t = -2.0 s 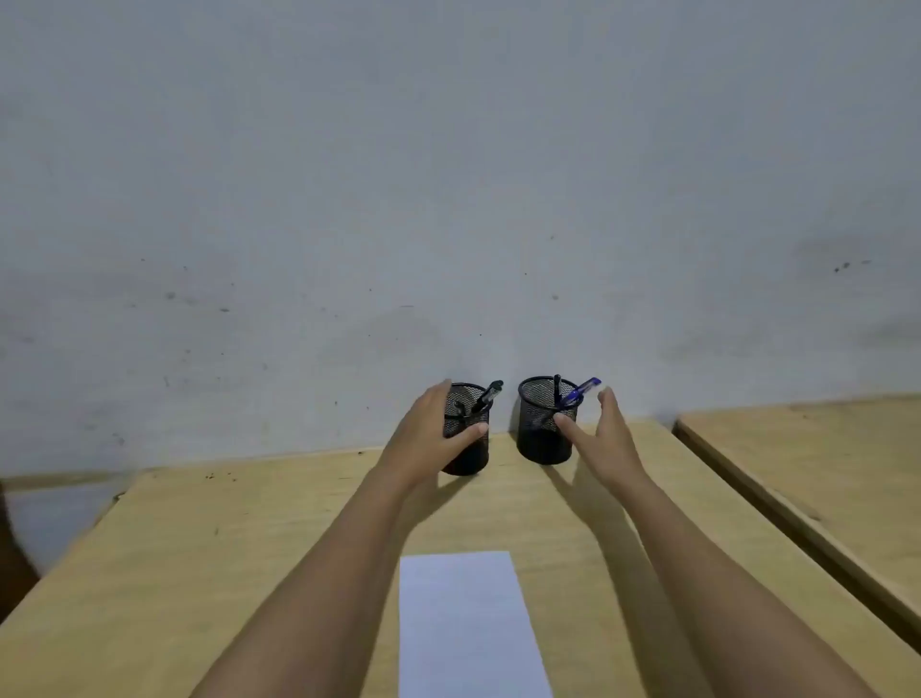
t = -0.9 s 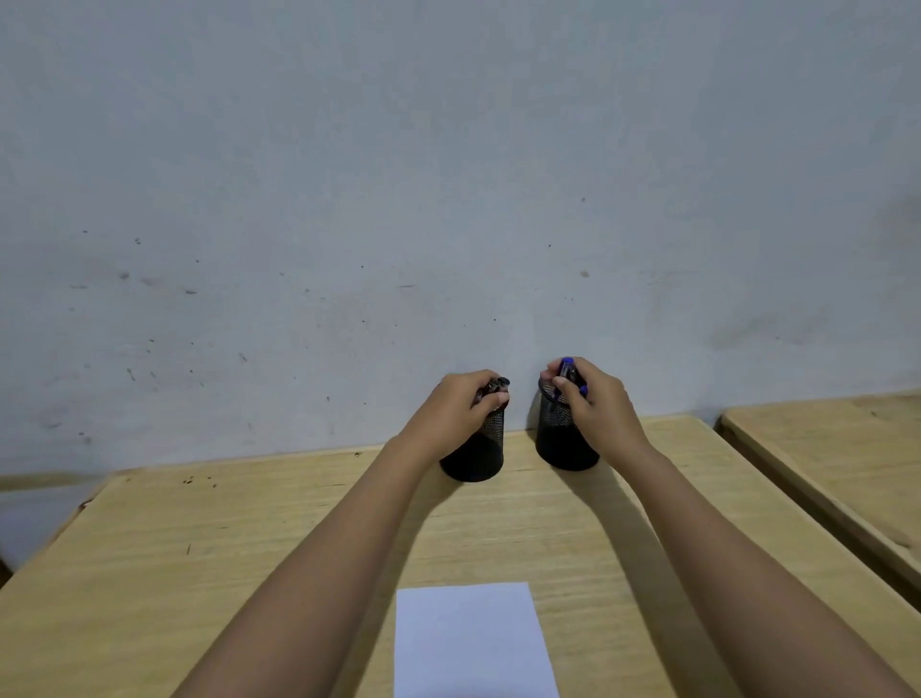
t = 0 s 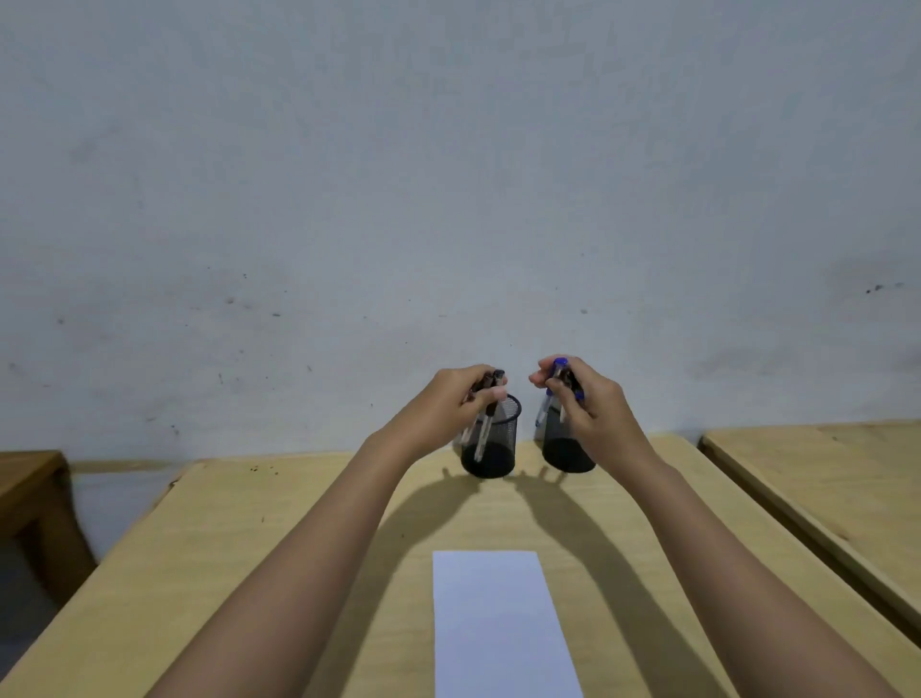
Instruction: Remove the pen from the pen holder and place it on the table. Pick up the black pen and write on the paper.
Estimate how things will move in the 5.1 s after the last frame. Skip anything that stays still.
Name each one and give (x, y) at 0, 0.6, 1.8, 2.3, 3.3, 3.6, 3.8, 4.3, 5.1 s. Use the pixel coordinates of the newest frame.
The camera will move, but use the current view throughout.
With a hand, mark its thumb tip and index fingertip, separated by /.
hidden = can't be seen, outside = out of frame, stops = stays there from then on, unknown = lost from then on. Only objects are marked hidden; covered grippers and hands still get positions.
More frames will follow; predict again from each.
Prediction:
black gel pen: (486, 414) (458, 492) (422, 502) (435, 456) (424, 473) (437, 464) (528, 437) (510, 492) (482, 513)
black gel pen: hidden (440, 496) (419, 523) stops
bunch of blue and black pens: (558, 393) (587, 496) (576, 502) stops
black pen cap: hidden hidden hidden hidden hidden (370, 522) (312, 529) (355, 543) (349, 537)
left hand: (503, 386)/(506, 383) (492, 496)/(489, 489) (400, 556)/(370, 507) (405, 523)/(398, 500) (374, 516)/(388, 517) (362, 522)/(376, 518) (309, 542)/(320, 539) (362, 546)/(356, 518) (474, 662)/(448, 575)
right hand: (552, 382)/(538, 372) (541, 504)/(534, 493) (432, 500)/(429, 497) (419, 467)/(424, 458) (407, 481)/(403, 473) (441, 463)/(438, 456) (508, 444)/(509, 437) (481, 488)/(489, 493) (433, 525)/(456, 521)

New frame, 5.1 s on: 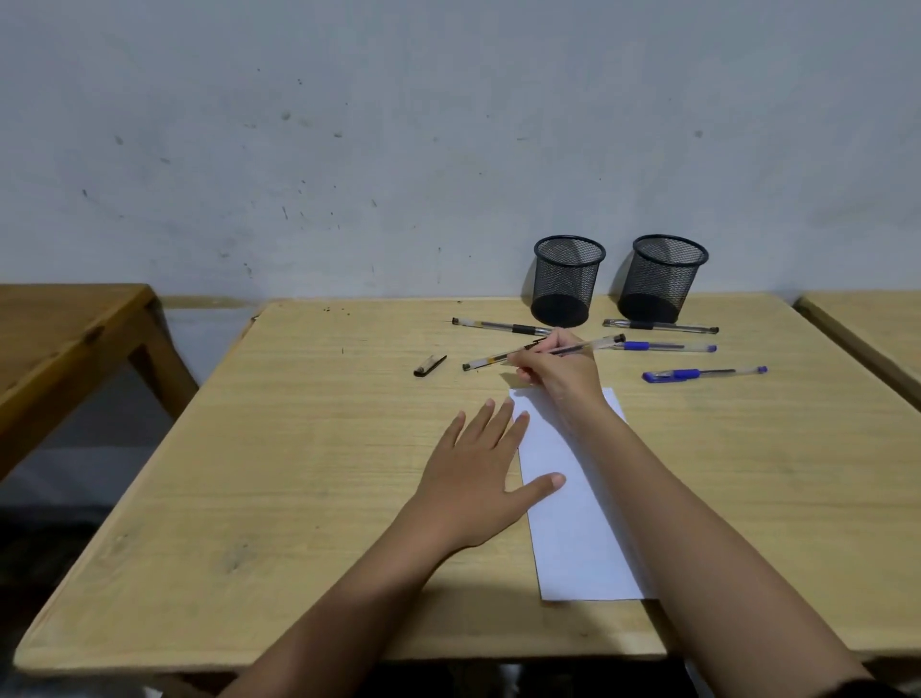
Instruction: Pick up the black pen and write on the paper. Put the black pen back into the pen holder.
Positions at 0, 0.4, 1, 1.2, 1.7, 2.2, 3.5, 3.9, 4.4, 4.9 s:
black gel pen: (564, 350) (562, 343) (556, 347) (566, 344) (561, 348) (563, 346) (594, 323) (593, 343) (619, 345) (634, 328)
black pen cap: (429, 366) (429, 366) (429, 366) (429, 366) (429, 366) (429, 366) (441, 361) (495, 353) (547, 355) hidden
left hand: (556, 473)/(527, 404) (556, 471)/(527, 403) (557, 469)/(527, 403) (556, 471)/(526, 404) (555, 470)/(526, 405) (557, 470)/(526, 405) (440, 359)/(435, 363) (499, 362)/(502, 352) (531, 367)/(537, 353) (543, 340)/(550, 330)
right hand: (511, 360)/(538, 356) (514, 375)/(543, 364) (509, 372)/(532, 362) (520, 375)/(548, 362) (514, 374)/(539, 364) (515, 370)/(542, 361) (549, 329)/(552, 322) (552, 348)/(549, 342) (572, 358)/(572, 345) (580, 340)/(587, 327)

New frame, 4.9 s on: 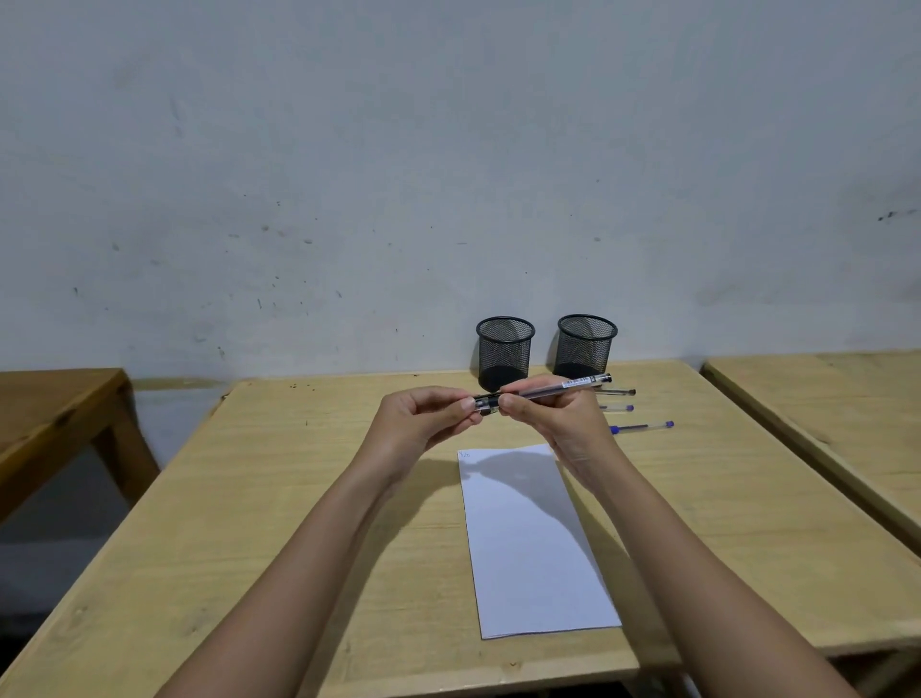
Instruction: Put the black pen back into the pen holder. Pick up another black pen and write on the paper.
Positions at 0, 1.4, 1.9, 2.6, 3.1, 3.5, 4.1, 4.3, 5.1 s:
black gel pen: (540, 391) (535, 320) (512, 344) stops
black gel pen: (462, 424) (462, 424) (462, 424) (446, 416) (478, 374) (498, 372) (526, 390) (528, 404) (519, 420)
left hand: (472, 405)/(477, 396) (520, 349)/(491, 319) (497, 352)/(472, 332) (431, 449)/(397, 414) (425, 391)/(428, 382) (435, 394)/(443, 384) (411, 423)/(414, 418) (415, 428)/(418, 424) (489, 509)/(460, 450)
right hand: (500, 403)/(505, 393) (515, 325)/(519, 330) (520, 352)/(531, 333) (455, 407)/(450, 405) (455, 373)/(461, 370) (464, 377)/(469, 374) (483, 391)/(493, 390) (487, 406)/(498, 402) (468, 427)/(490, 421)

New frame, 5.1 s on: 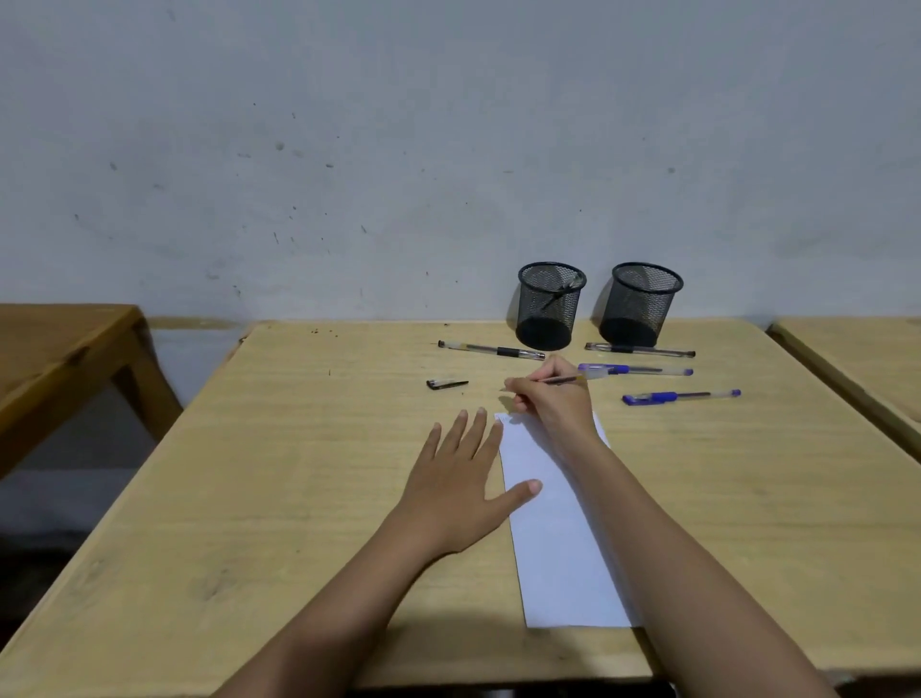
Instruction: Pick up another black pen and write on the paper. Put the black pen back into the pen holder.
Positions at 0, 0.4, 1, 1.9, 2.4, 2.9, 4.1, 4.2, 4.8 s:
black gel pen: (561, 380) (563, 372) (552, 374) (556, 372) (564, 384) (569, 367) (604, 369) (602, 369) (566, 330)
black pen cap: (446, 384) (446, 384) (446, 384) (446, 384) (446, 384) (450, 386) (532, 385) hidden hidden
left hand: (532, 480)/(499, 412) (533, 480)/(500, 412) (533, 478)/(500, 412) (533, 481)/(499, 413) (533, 479)/(499, 413) (451, 389)/(438, 370) (523, 388)/(530, 373) (521, 384)/(528, 370) (550, 282)/(551, 267)
right hand: (508, 387)/(534, 382) (513, 399)/(538, 394) (507, 400)/(532, 392) (510, 395)/(536, 394) (514, 391)/(538, 389) (527, 365)/(527, 356) (553, 382)/(551, 368) (558, 379)/(549, 366) (564, 358)/(564, 343)

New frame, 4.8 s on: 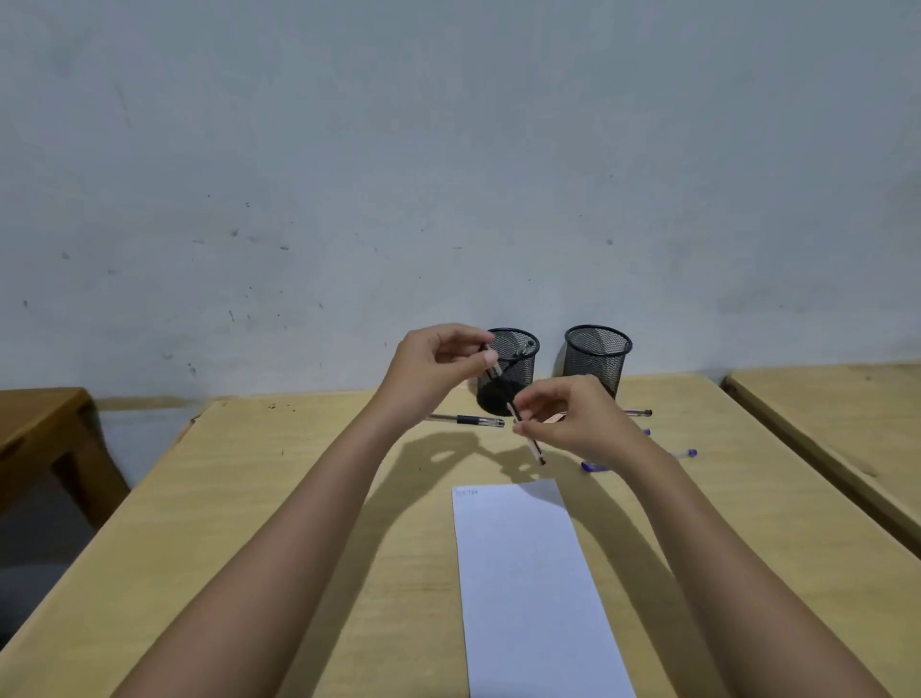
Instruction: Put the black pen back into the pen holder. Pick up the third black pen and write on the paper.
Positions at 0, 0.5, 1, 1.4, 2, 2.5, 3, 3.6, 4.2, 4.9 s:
black gel pen: (512, 404) (582, 321) (536, 346) (517, 357) stops
black gel pen: (463, 419) (463, 419) (463, 419) (463, 419) (436, 414) (474, 403) (658, 374) (570, 417) (526, 435) (531, 445)
black pen cap: hidden hidden hidden hidden hidden hidden (345, 437) (416, 449) (408, 449) (408, 449)
left hand: (492, 359)/(493, 344) (525, 367)/(495, 334) (523, 366)/(478, 328) (468, 442)/(436, 390) (436, 471)/(401, 425) (431, 427)/(435, 414) (339, 434)/(347, 429) (417, 447)/(421, 439) (486, 553)/(459, 482) (488, 557)/(460, 485)
right hand: (514, 431)/(511, 417) (559, 324)/(567, 319) (526, 345)/(530, 330) (504, 414)/(497, 409) (457, 416)/(448, 414) (459, 404)/(469, 398) (618, 370)/(624, 370) (525, 416)/(534, 416) (475, 453)/(496, 444) (481, 477)/(510, 466)

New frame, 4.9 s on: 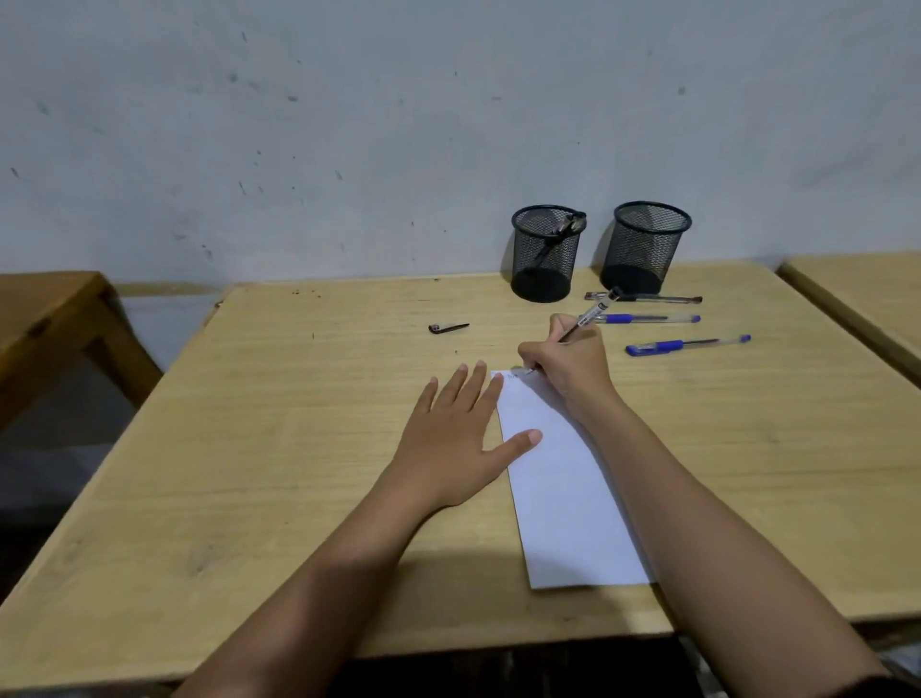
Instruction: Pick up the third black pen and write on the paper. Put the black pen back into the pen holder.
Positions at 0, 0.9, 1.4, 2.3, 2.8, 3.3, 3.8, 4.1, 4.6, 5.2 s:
black gel pen: (577, 325) (574, 329) (574, 329) (594, 316) (577, 295) (600, 288) (556, 274) (594, 238) (620, 191) (545, 242)
black pen cap: (448, 328) (448, 328) (448, 328) (463, 326) (483, 305) (515, 302) hidden hidden hidden hidden
left hand: (533, 431)/(500, 366) (532, 431)/(501, 366) (532, 431)/(501, 366) (457, 325)/(457, 325) (489, 312)/(493, 290) (511, 310)/(513, 291) (509, 247)/(506, 221) (558, 177)/(558, 167) (573, 241)/(547, 214) (546, 311)/(519, 281)
right hand: (522, 358)/(556, 345) (525, 357)/(557, 346) (527, 357)/(556, 347) (553, 308)/(553, 302) (533, 296)/(539, 289) (537, 300)/(541, 286) (573, 305)/(578, 280) (581, 272)/(587, 254) (593, 198)/(601, 193) (636, 287)/(634, 263)

